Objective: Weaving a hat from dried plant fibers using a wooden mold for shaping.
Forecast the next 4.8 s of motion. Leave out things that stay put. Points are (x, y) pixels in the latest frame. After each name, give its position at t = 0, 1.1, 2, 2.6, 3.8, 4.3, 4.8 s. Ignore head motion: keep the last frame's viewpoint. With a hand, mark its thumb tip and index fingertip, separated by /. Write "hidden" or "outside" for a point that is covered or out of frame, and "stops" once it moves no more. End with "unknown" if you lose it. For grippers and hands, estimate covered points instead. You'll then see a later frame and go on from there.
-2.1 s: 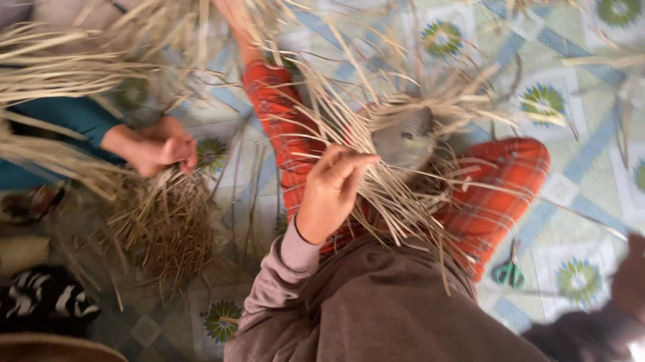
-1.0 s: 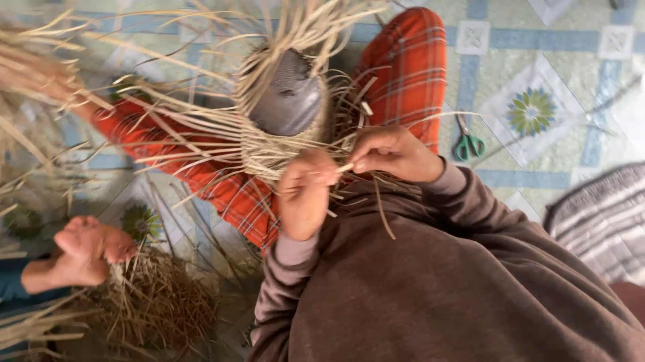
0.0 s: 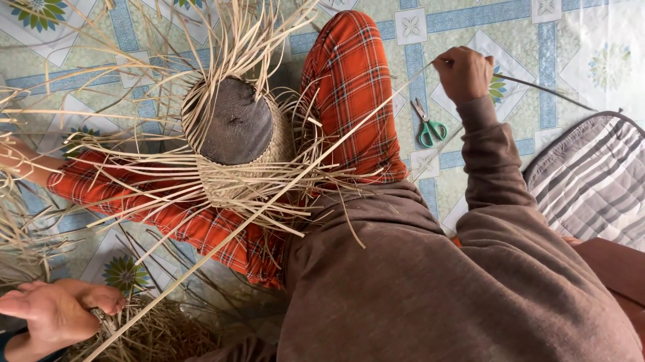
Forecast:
long dried fiber strip: (270, 203) (353, 126) (341, 135) stops
left hand: (86, 290)/(113, 308) (326, 193)/(320, 186) (327, 203)/(321, 197) (327, 199)/(320, 194) (328, 194)/(322, 190) (329, 200)/(323, 192) (327, 199)/(321, 192)
right hand: (441, 57)/(440, 63) (341, 186)/(335, 187) (340, 200)/(332, 200) (336, 200)/(330, 198) (339, 197)/(332, 194) stops

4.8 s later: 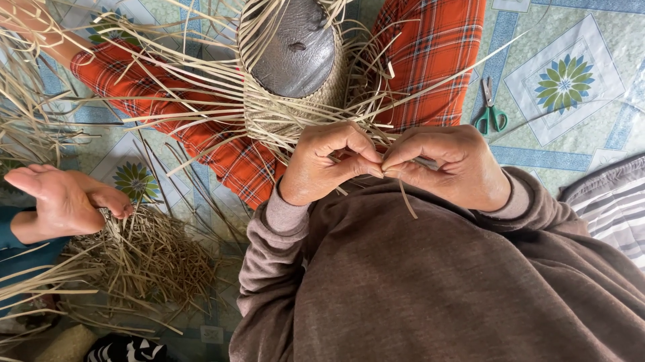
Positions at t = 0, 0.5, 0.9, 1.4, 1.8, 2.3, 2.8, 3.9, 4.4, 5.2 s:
long dried fiber strip: (411, 98) (412, 97) (414, 96) (416, 95) (420, 99) (429, 98) (428, 100) (361, 145) (410, 123) (406, 110)
left hand: (379, 166)/(374, 156) (383, 168)/(379, 159) (383, 163)/(380, 153) (386, 167)/(383, 156) (381, 159)/(384, 156) (364, 161)/(373, 156) (367, 157)/(372, 158) (333, 154)/(333, 148) (342, 155)/(344, 150) (350, 153)/(355, 151)
right hand: (396, 170)/(389, 164) (397, 173)/(393, 167) (400, 170)/(399, 166) (401, 171)/(399, 167) (397, 162)/(393, 157) (387, 161)/(387, 161) (385, 155)/(390, 154) (388, 82)/(393, 79) (352, 147)/(350, 144) (361, 146)/(363, 148)

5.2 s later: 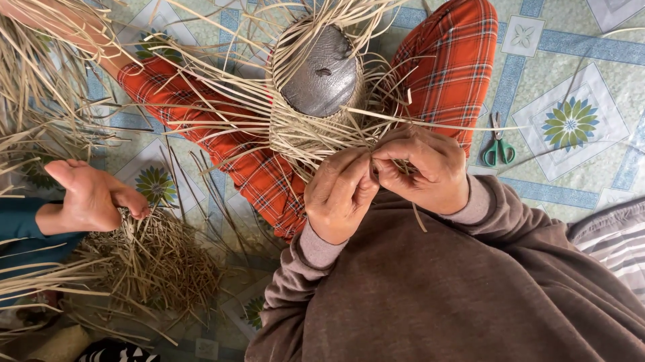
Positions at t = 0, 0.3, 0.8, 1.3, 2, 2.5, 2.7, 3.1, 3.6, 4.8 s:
green-handled scissors: (498, 145) (498, 145) (498, 145) (498, 145) (498, 145) (498, 145) (498, 145) (498, 145) (501, 127) (451, 147)
long dried fiber strip: (421, 123) (422, 121) (429, 125) (406, 136) (303, 128) (332, 134) (336, 145) (313, 142) (437, 143) (427, 138)
left hand: (366, 158)/(372, 155) (371, 166)/(373, 155) (365, 168)/(370, 157) (295, 184)/(294, 172) (305, 154)/(294, 122) (336, 141)/(341, 136) (320, 142)/(323, 137) (321, 148)/(324, 140) (417, 153)/(422, 143) (410, 150)/(408, 150)
right hand: (377, 153)/(378, 155) (379, 154)/(378, 155) (382, 151)/(373, 148) (387, 141)/(380, 151) (407, 134)/(401, 142) (415, 142)/(412, 150) (416, 144)/(420, 159) (483, 143)/(485, 157) (489, 150)/(498, 133) (430, 186)/(426, 149)

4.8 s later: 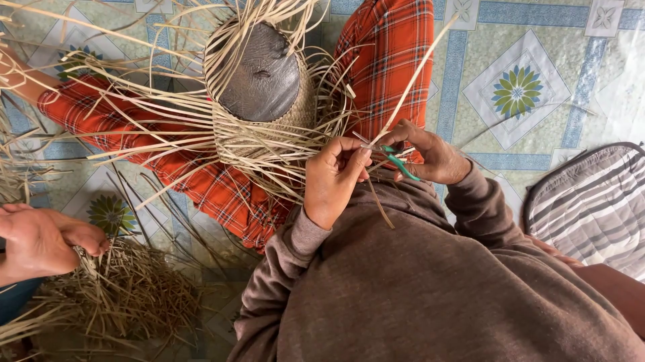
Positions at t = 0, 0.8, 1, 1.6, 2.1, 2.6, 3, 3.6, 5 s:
green-handled scissors: (389, 155) (439, 120) (454, 121) (454, 121) (454, 121) (454, 121) (454, 121) (446, 125) (373, 149)
long dried fiber strip: (381, 136) (400, 128) (403, 138) (329, 149) (292, 143) (234, 183) (202, 155) (334, 114) (350, 135)
left hand: (366, 150)/(365, 149) (368, 150)/(365, 144) (367, 152)/(364, 147) (350, 148)/(353, 140) (282, 145)/(293, 138) (168, 204)/(171, 193) (234, 181)/(233, 165) (329, 145)/(328, 134) (351, 138)/(334, 131)
right hand: (394, 181)/(384, 145) (437, 117)/(437, 108) (405, 127)/(389, 136) (362, 139)/(365, 146) (409, 101)/(406, 107) (479, 86)/(483, 91) (453, 21)/(451, 27) (452, 124)/(458, 120) (379, 172)/(370, 140)

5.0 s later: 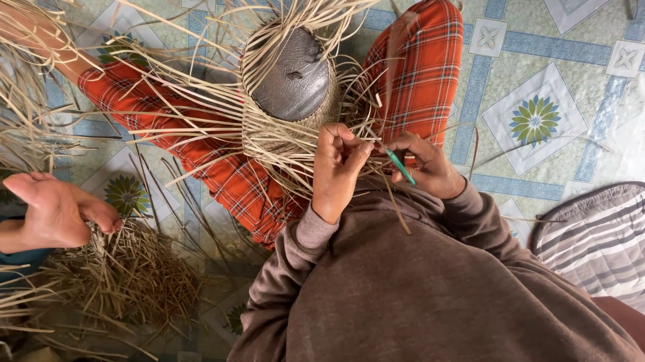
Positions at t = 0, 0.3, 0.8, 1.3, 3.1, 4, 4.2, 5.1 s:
green-handled scissors: (391, 156) (466, 91) (477, 122) stops
long dried fiber strip: (368, 141) (349, 139) (385, 226) (388, 315) (233, 178) (230, 77) (239, 162) (255, 154)
left hand: (368, 144)/(353, 135) (344, 155)/(347, 137) (366, 252)/(364, 252) outside (105, 213)/(121, 237) (147, 213)/(118, 227) (226, 188)/(211, 193) (236, 220)/(217, 217)
right hand: (390, 181)/(384, 149) (448, 103)/(469, 92) (403, 72)/(405, 64) (359, 3)/outside (429, 60)/(431, 66) outside (292, 127)/(270, 118) (262, 133)/(263, 134)

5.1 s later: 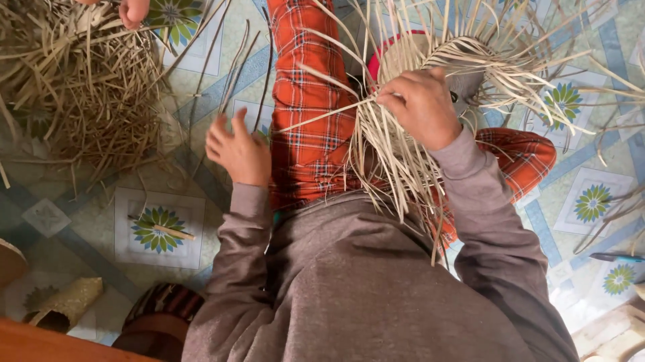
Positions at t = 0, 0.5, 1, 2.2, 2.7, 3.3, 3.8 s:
long dried fiber strip: (353, 105) (360, 127) (341, 118) (384, 141) (394, 108) (361, 119) (352, 105)
left hand: (254, 131)/(248, 111) (352, 132)/(352, 129) (256, 140)/(261, 139) (327, 146)/(329, 141) (222, 139)/(226, 134) (342, 129)/(343, 123) (231, 148)/(230, 147)
right hand: (379, 98)/(382, 100) (386, 114)/(383, 117) (462, 87)/(467, 89) (429, 132)/(428, 133) (574, 77)/(571, 83) (379, 111)/(381, 113) (387, 83)/(393, 91)

